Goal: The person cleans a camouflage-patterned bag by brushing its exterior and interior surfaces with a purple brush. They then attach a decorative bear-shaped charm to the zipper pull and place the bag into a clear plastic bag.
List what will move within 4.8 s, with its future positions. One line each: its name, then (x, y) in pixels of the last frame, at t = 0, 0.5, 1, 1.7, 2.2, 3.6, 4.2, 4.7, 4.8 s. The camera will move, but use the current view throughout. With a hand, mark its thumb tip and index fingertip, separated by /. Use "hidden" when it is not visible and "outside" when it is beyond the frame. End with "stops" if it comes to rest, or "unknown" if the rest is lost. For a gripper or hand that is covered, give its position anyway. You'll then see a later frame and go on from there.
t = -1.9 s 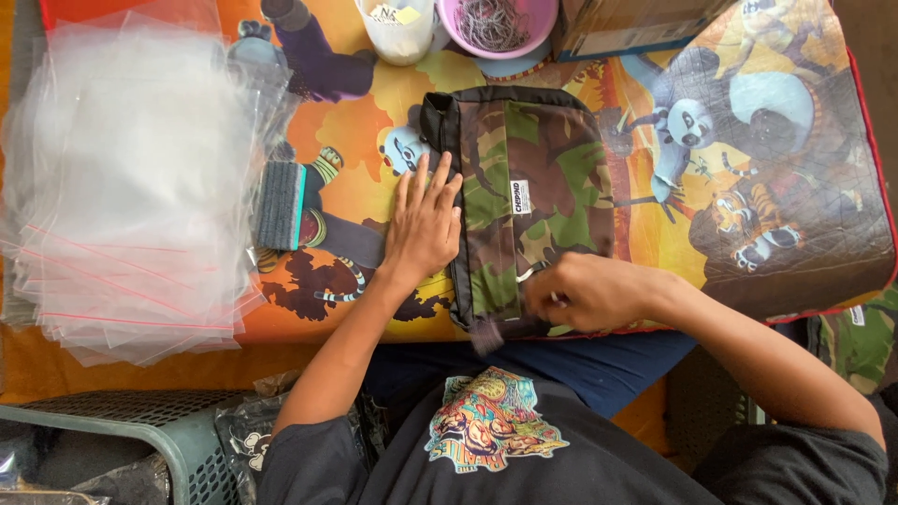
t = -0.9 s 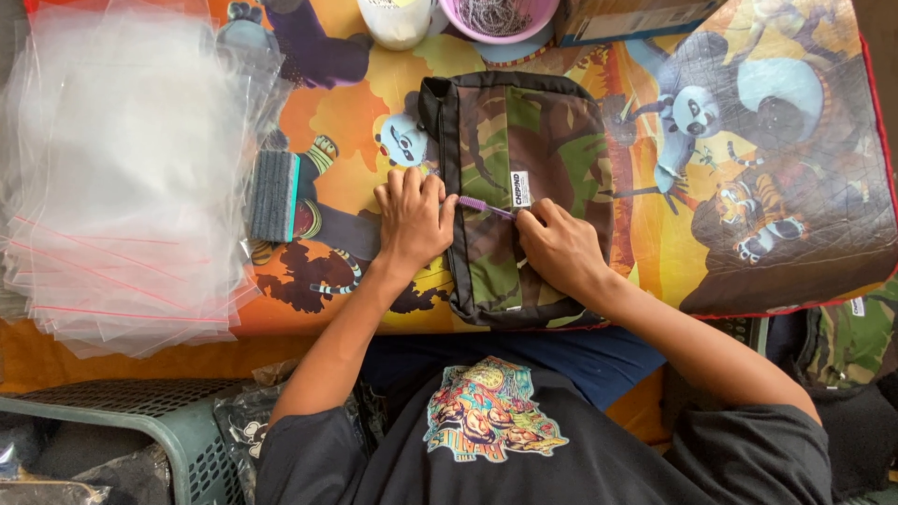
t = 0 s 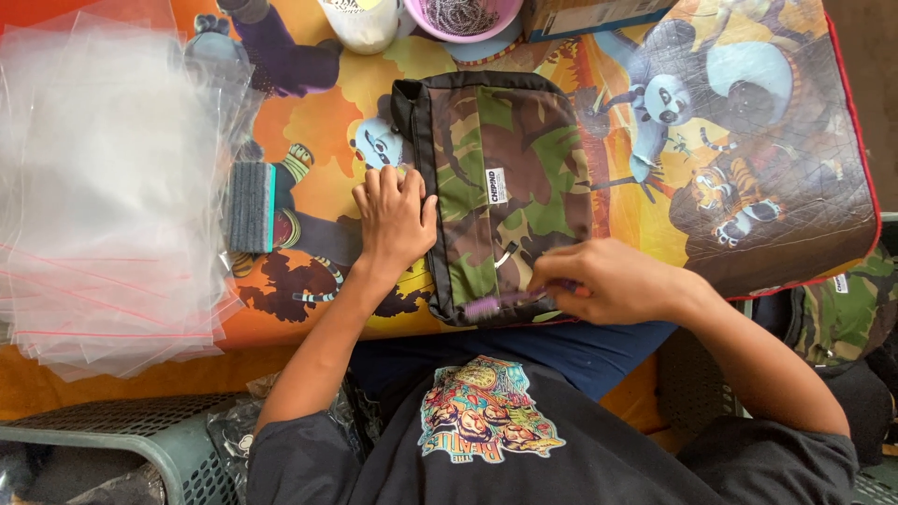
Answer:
purple toothbrush: (522, 297) (555, 203) (513, 114) (551, 266) (533, 283) (517, 115) (548, 99) (616, 254) (618, 287)
left hand: (432, 198)/(417, 199) (486, 187)/(469, 187) (470, 177)/(464, 190) (471, 178)/(465, 191) (468, 195)/(475, 176) (478, 202)/(499, 164) stops
right hand: (554, 294)/(553, 291) (588, 214)/(579, 207) (531, 144)/(528, 134) (583, 280)/(579, 281) (566, 281)/(564, 283) (551, 115)/(545, 116) (578, 104)/(576, 104) (636, 273)/(636, 272) (644, 295)/(642, 298)

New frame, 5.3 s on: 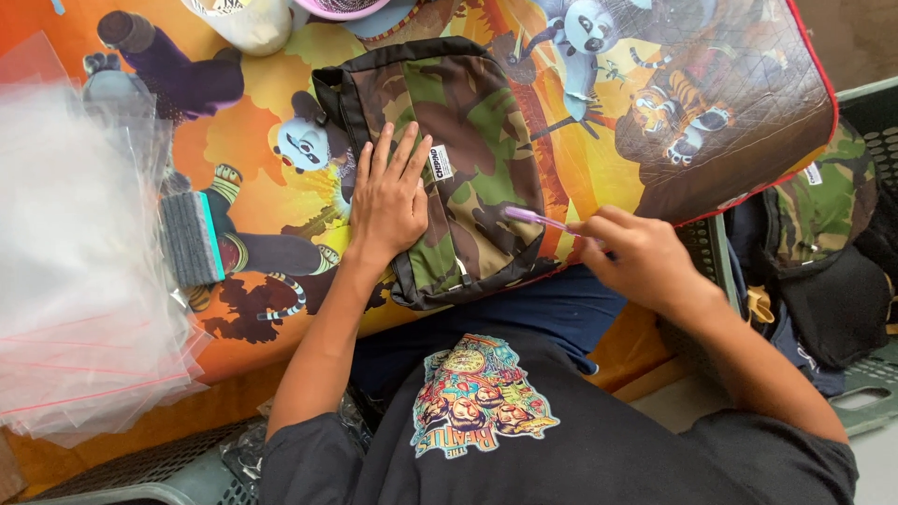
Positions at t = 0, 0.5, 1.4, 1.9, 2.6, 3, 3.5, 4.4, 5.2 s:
purple toothbrush: (557, 224) (504, 278) (484, 192) (512, 209) (498, 279) (453, 110) (479, 140) (578, 272) (565, 292)
left hand: (418, 181)/(432, 136) (420, 183)/(431, 137) (408, 182)/(406, 124) (445, 185)/(415, 188) (420, 182)/(416, 186) (416, 181)/(414, 190) (414, 180)/(415, 179) (435, 174)/(436, 136) (437, 174)/(440, 138)
right hand: (578, 258)/(578, 258) (528, 281)/(531, 283) (513, 196)/(495, 198) (548, 219)/(541, 218) (525, 272)/(520, 270) (483, 114)/(475, 113) (508, 128)/(494, 129) (604, 261)/(602, 262) (594, 295)/(595, 295)

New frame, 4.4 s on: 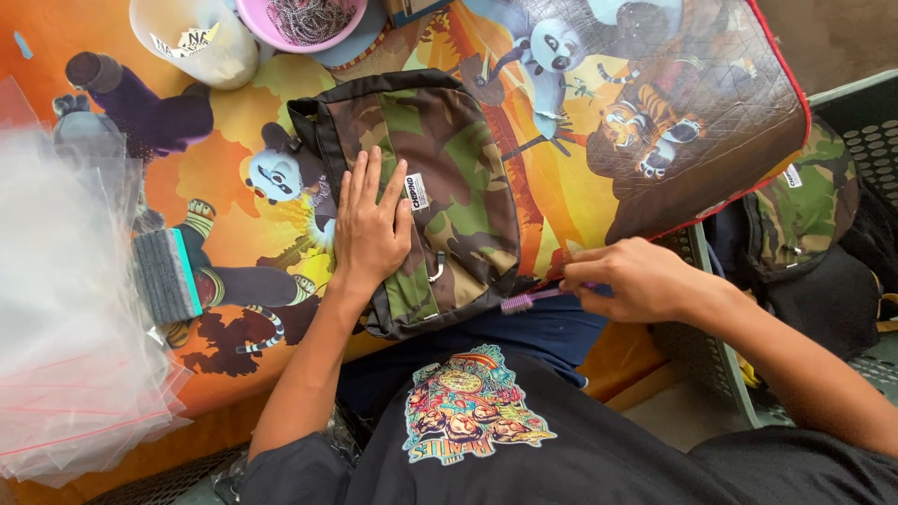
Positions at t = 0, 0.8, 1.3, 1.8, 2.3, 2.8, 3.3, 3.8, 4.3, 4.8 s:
purple toothbrush: (553, 293) (539, 315) (566, 268) (484, 124) (554, 299) (584, 294) (492, 132) (590, 291) (542, 245) (522, 181)
left hand: (406, 200)/(406, 162) (409, 200)/(409, 164) (485, 204)/(508, 206) (481, 206)/(496, 212) (492, 199)/(513, 199) (486, 202)/(520, 192) (488, 201)/(508, 197) (487, 195)/(501, 165) (483, 209)/(500, 168) (437, 214)/(431, 173)
right hand: (577, 282)/(575, 282) (568, 317)/(569, 317) (587, 297)/(575, 270) (491, 141)/(485, 122) (575, 315)/(568, 312) (609, 320)/(598, 316) (500, 147)/(492, 128) (618, 322)/(601, 308) (580, 258)/(568, 252) (564, 193)/(546, 189)

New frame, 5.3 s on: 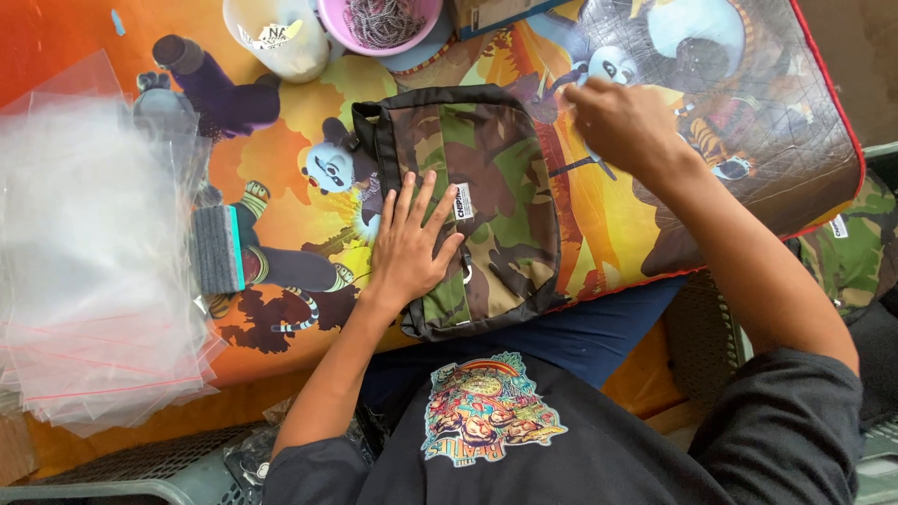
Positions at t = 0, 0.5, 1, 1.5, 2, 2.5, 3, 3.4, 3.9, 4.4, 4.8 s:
camouflage bag: (463, 210) (461, 209) (461, 210) (464, 208) (464, 212) (468, 230) (443, 160) (452, 186) stops
purple toothbrush: (564, 95) (477, 79) (446, 202) (454, 306) (525, 272) (620, 201) (614, 54) (514, 88) (536, 91) (502, 97) (449, 72)
left hand: (460, 234)/(455, 186) (426, 227)/(414, 184) (385, 215)/(381, 170) (402, 214)/(409, 177) (407, 227)/(429, 203) (346, 240)/(416, 209) (411, 242)/(387, 202) (412, 201)/(380, 174) (440, 219)/(438, 173) stops
right hand: (574, 106)/(565, 99) (501, 87)/(483, 88) (476, 221)/(456, 216) (482, 304)/(476, 302) (558, 245)/(549, 241) (545, 204)/(586, 202) (563, 90)/(585, 90) (519, 119)/(542, 120) (547, 110)/(547, 112) (518, 109)/(514, 118) (479, 95)/(481, 93)

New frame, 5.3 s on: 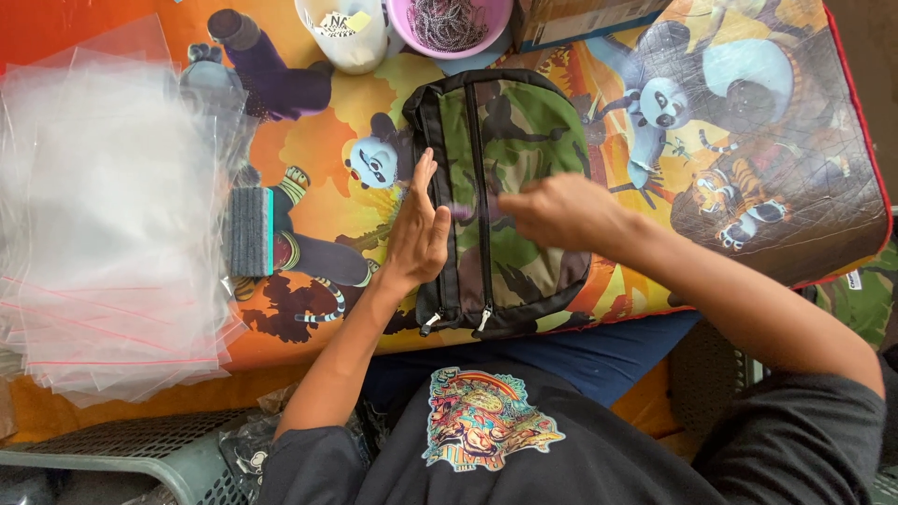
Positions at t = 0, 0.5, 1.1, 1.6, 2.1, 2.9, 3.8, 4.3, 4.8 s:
purple toothbrush: (488, 210) (493, 199) (494, 242) (491, 296) (459, 195) (510, 307) (491, 119) (555, 327) (618, 259)
left hand: (444, 208)/(428, 157) (452, 201)/(426, 200) (436, 195)/(423, 203) (437, 196)/(422, 204) (439, 197)/(419, 205) (438, 198)/(420, 203) (445, 204)/(424, 172) (465, 226)/(470, 185) (519, 254)/(511, 193)
right hand: (520, 218)/(507, 216) (524, 218)/(525, 207) (529, 252)/(519, 247) (522, 288)/(517, 288) (462, 233)/(490, 202) (538, 298)/(538, 289) (525, 120)/(524, 131) (587, 326)/(585, 323) (645, 294)/(642, 294)

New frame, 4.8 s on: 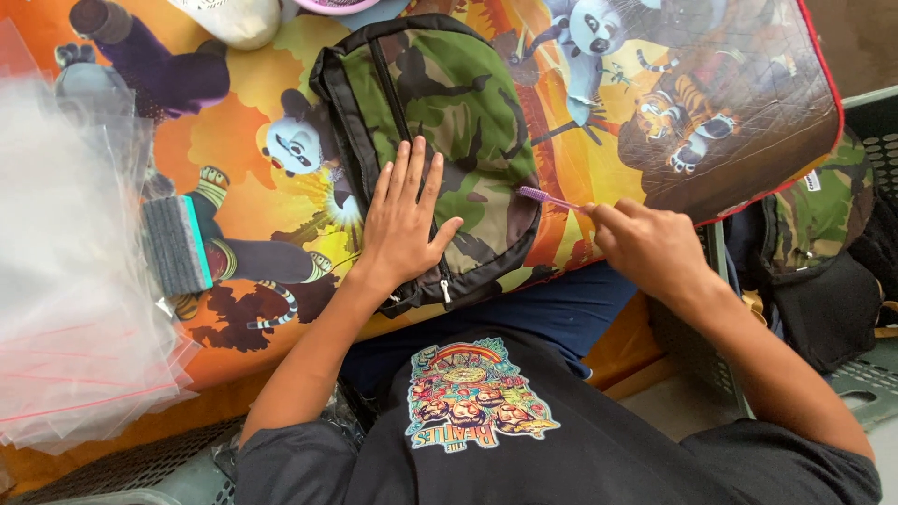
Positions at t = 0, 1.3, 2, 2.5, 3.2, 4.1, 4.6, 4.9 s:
purple toothbrush: (565, 203) (532, 283) (524, 266) (530, 90) (469, 14) (477, 48) (560, 258) (521, 264)
left hand: (463, 216)/(441, 153) (463, 216)/(443, 152) (464, 215)/(445, 152) (462, 217)/(443, 152) (460, 217)/(439, 151) (462, 216)/(422, 146) stops
right hand: (597, 235)/(594, 235) (578, 281)/(562, 275) (570, 273)/(558, 267) (562, 99)/(552, 99) (497, 24)/(486, 34) (503, 63)/(509, 67) (594, 249)/(591, 252) (561, 264)/(554, 254)

